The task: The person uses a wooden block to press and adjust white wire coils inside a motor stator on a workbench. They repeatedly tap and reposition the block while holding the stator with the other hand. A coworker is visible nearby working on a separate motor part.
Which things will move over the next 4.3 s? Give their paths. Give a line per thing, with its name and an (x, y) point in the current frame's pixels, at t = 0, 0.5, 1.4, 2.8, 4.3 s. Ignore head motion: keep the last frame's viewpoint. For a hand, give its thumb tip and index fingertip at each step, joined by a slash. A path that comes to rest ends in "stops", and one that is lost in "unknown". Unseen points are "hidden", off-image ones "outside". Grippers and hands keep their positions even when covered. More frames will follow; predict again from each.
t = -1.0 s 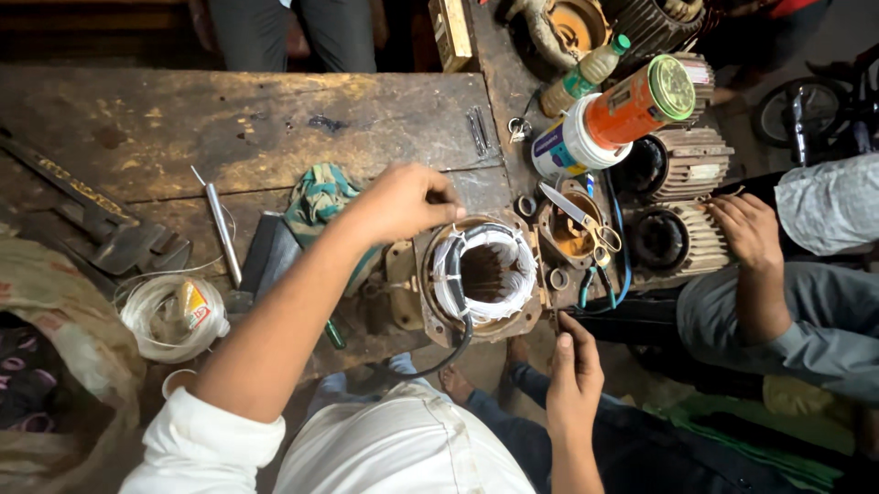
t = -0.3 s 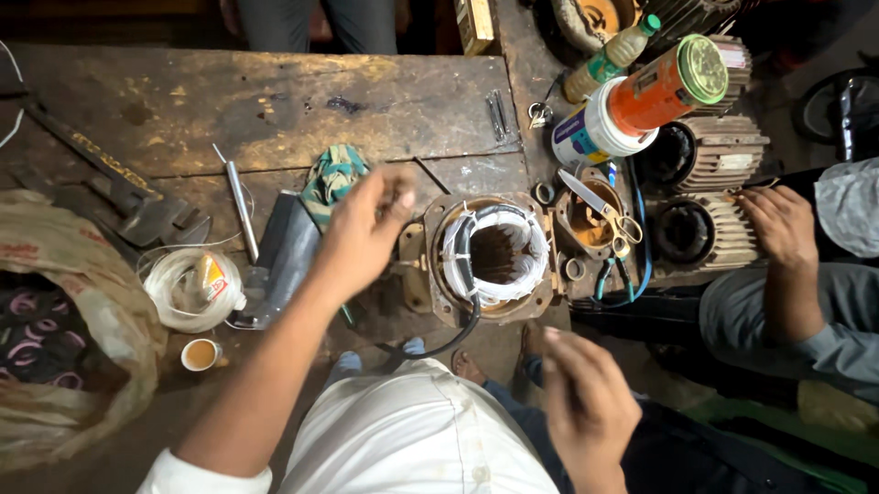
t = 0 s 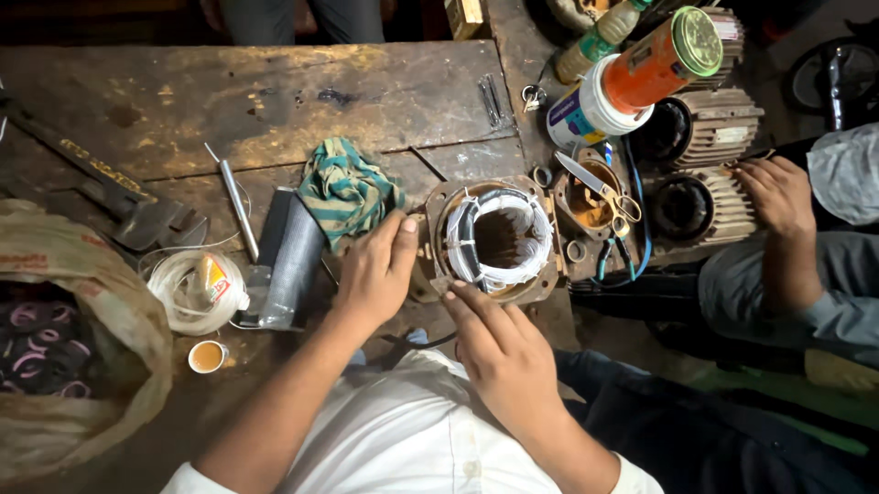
small flat wooden block: (444, 287) (422, 256) (450, 286) (452, 295) (450, 303)
left hand: (419, 211)/(414, 215) (415, 195)/(426, 227) (449, 193)/(452, 230) (444, 192)/(440, 231) (424, 206)/(425, 242)
right hand: (466, 336)/(450, 294) (439, 315)/(428, 265) (460, 340)/(460, 293) (451, 344)/(455, 303) (460, 357)/(453, 317)

